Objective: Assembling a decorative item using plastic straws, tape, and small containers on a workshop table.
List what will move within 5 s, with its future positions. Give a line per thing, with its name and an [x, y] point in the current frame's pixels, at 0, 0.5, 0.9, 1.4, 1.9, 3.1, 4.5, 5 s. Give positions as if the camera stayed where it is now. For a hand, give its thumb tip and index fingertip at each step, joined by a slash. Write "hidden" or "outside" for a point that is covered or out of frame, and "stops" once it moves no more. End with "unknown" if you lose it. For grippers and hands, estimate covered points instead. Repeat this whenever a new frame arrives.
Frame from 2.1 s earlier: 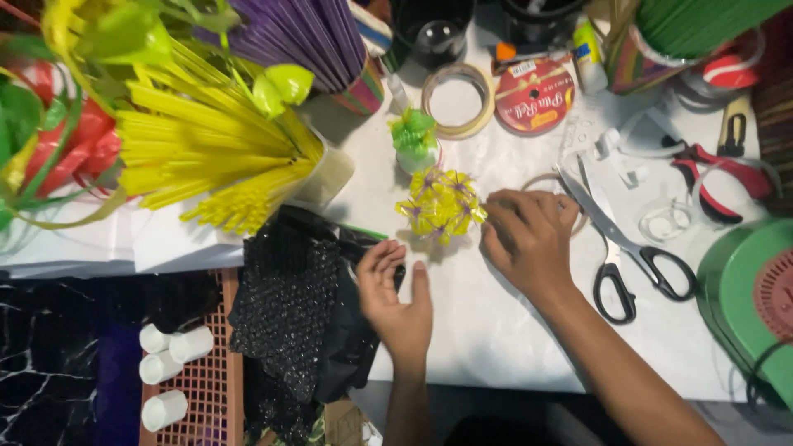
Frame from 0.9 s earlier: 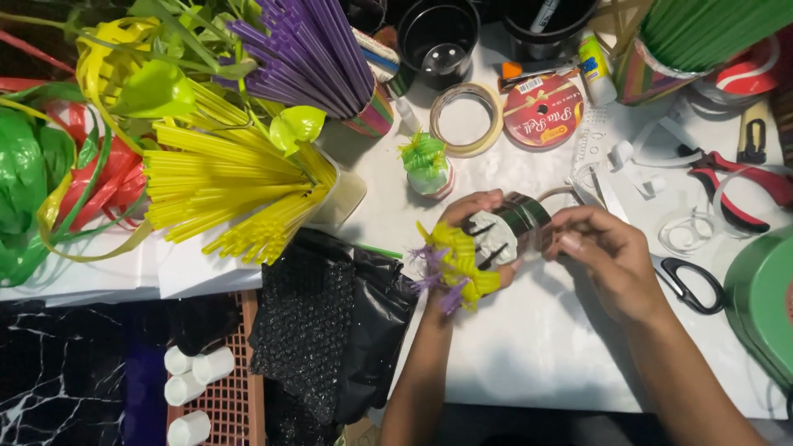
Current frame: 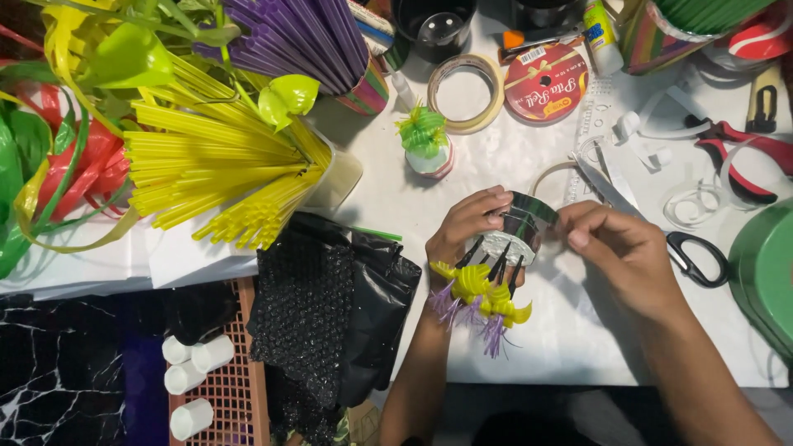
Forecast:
silver pot with yellow and purple straw flowers: [499, 258] [500, 258] [481, 218] [489, 214] [485, 216] [517, 278] [525, 293] [534, 289]
strip of shiny silver tape: [549, 219] [560, 231] [539, 219] [539, 220] [531, 220] [551, 245] [591, 261] [570, 263]
left hand: [495, 249]/[499, 221] [511, 273]/[500, 221] [523, 232]/[493, 192] [525, 222]/[512, 201] [530, 222]/[497, 199] [525, 256]/[511, 233] [528, 262]/[520, 250] [534, 258]/[532, 247]
right hand: [572, 235]/[572, 239] [564, 260]/[574, 221] [550, 254]/[580, 189] [542, 240]/[551, 231] [537, 238]/[539, 237] [574, 265]/[565, 273] [622, 261]/[634, 287] [605, 265]/[619, 273]

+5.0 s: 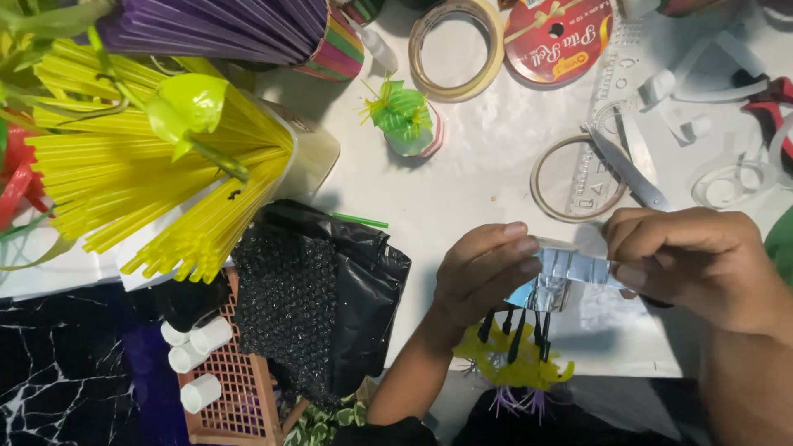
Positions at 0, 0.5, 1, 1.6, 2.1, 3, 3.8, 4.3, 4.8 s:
silver pot with yellow and purple straw flowers: [533, 304] [533, 321] [534, 327] [537, 335] [538, 335] [515, 314] [488, 309] [495, 292] [512, 282]
strip of shiny silver tape: [576, 268] [595, 295] [602, 302] [593, 295] [586, 289] [558, 276] [547, 299] [544, 280] [571, 255]
left hand: [534, 258]/[532, 256] [532, 281]/[527, 280] [536, 283]/[537, 293] [539, 296]/[535, 303] [532, 291]/[526, 298] [501, 284]/[497, 261] [515, 319]/[484, 249] [546, 307]/[493, 236] [577, 319]/[520, 206]
right hand: [618, 273]/[634, 282] [628, 302]/[631, 309] [648, 309]/[648, 315] [626, 291]/[634, 298] [611, 287]/[618, 295] [579, 287]/[583, 291] [561, 316]/[564, 315] [554, 292]/[561, 298] [582, 269]/[584, 287]

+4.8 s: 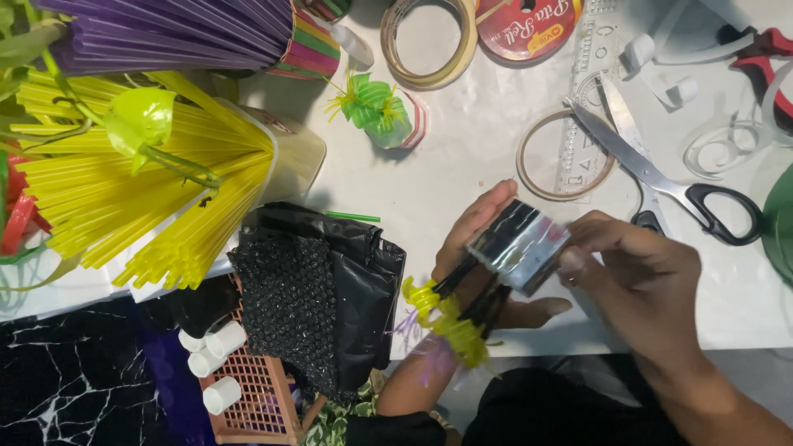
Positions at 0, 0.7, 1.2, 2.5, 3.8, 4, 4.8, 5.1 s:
silver pot with yellow and purple straw flowers: [496, 270] [529, 285] [541, 272] [539, 287] [563, 275] [564, 275] [567, 298] [564, 298]
strip of shiny silver tape: [553, 239] [578, 238] [576, 223] [561, 239] [579, 227] [584, 227] [589, 261] [583, 256]
left hand: [560, 303]/[500, 192] [498, 253]/[512, 236] [526, 275]/[525, 205] [520, 296]/[526, 216] [567, 229]/[561, 231] [569, 233]/[559, 231] [561, 264]/[558, 242] [555, 256]/[553, 244]
right hand: [563, 252]/[568, 270] [591, 240]/[632, 283] [587, 225]/[608, 254] [577, 242]/[585, 266] [581, 222]/[588, 249] [584, 228]/[585, 243] [606, 257]/[614, 266] [592, 253]/[603, 261]

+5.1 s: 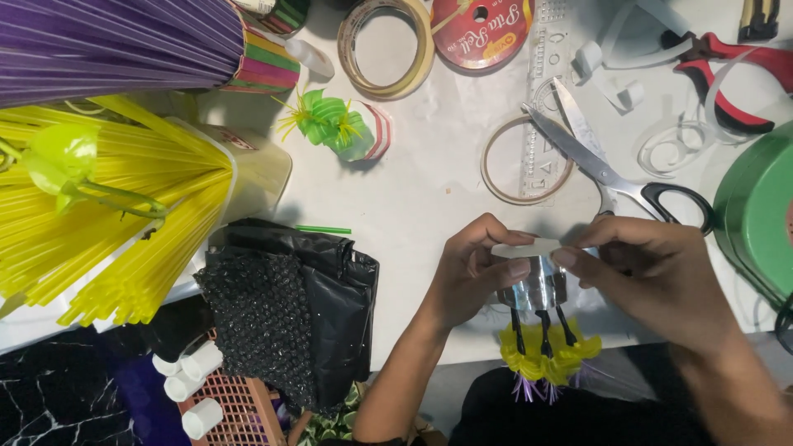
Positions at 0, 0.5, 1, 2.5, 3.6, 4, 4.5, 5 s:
silver pot with yellow and purple straw flowers: [535, 305] [522, 306] [525, 298] [525, 308] [525, 309] [525, 303] [522, 288] [507, 304]
strip of shiny silver tape: [551, 263] [542, 268] [542, 260] [551, 277] [540, 270] [534, 257] [532, 240] [524, 258]
left hand: [525, 264]/[522, 251] [528, 272]/[506, 254] [534, 263]/[506, 252] [522, 293]/[504, 256] [514, 287]/[508, 255] [512, 266]/[510, 245] [492, 243]/[511, 232] [480, 261]/[499, 245]
right hand: [559, 259]/[570, 266] [541, 266]/[549, 268] [552, 260]/[552, 240] [575, 271]/[578, 257] [552, 259]/[549, 254] [553, 248]/[549, 242] [546, 235]/[542, 222] [536, 251]/[534, 231]

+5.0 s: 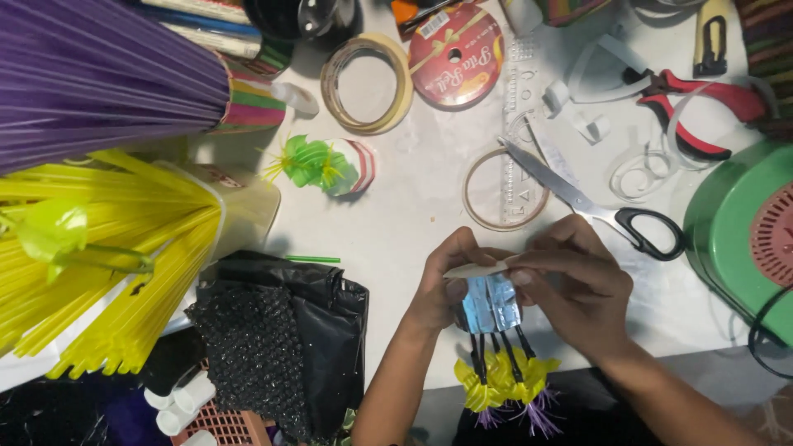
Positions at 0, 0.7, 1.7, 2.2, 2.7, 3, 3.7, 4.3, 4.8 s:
silver pot with yellow and purple straw flowers: [492, 325] [458, 308] [464, 300] [471, 294] [471, 293] [477, 288] [478, 302] [493, 315] [481, 293]
left hand: [464, 284]/[482, 266] [420, 270]/[440, 251] [432, 259]/[456, 249] [438, 252]/[456, 242] [439, 251]/[456, 242] [446, 251]/[461, 238] [466, 276]/[467, 246] [480, 302]/[490, 248] [469, 278]/[477, 220]
right hand: [516, 273]/[514, 254] [538, 333]/[535, 318] [513, 241]/[501, 221] [491, 243]/[487, 234] [490, 227]/[497, 235] [492, 223]/[497, 230] [486, 241]/[502, 251] [493, 281]/[523, 218] [477, 238]/[506, 198]

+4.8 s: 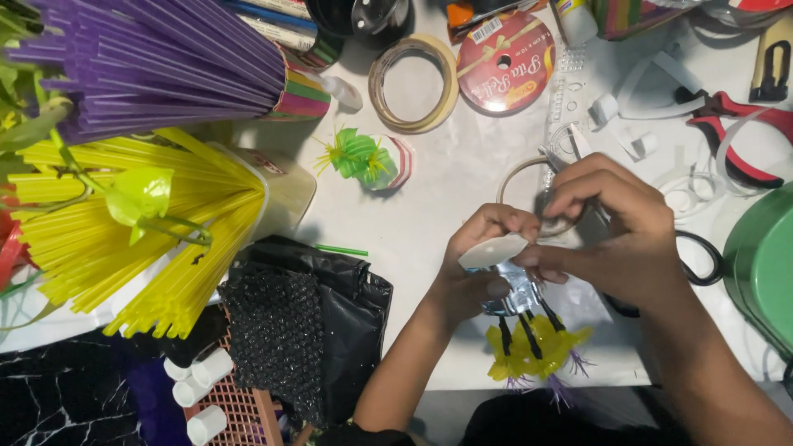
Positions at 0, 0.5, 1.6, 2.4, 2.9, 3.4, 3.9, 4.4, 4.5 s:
silver pot with yellow and purple straw flowers: [515, 305] [495, 292] stops
left hand: [506, 288]/[516, 232] [493, 275]/[511, 234] [501, 276]/[518, 237] [495, 278]/[510, 238] [492, 263]/[508, 226] [498, 273]/[516, 233] stops
right hand: [516, 250]/[551, 214] [290, 29]/[265, 6] [191, 19]/[202, 16] outside outside [183, 10]/[195, 13] [178, 4]/[202, 17] [149, 8]/[177, 2] outside

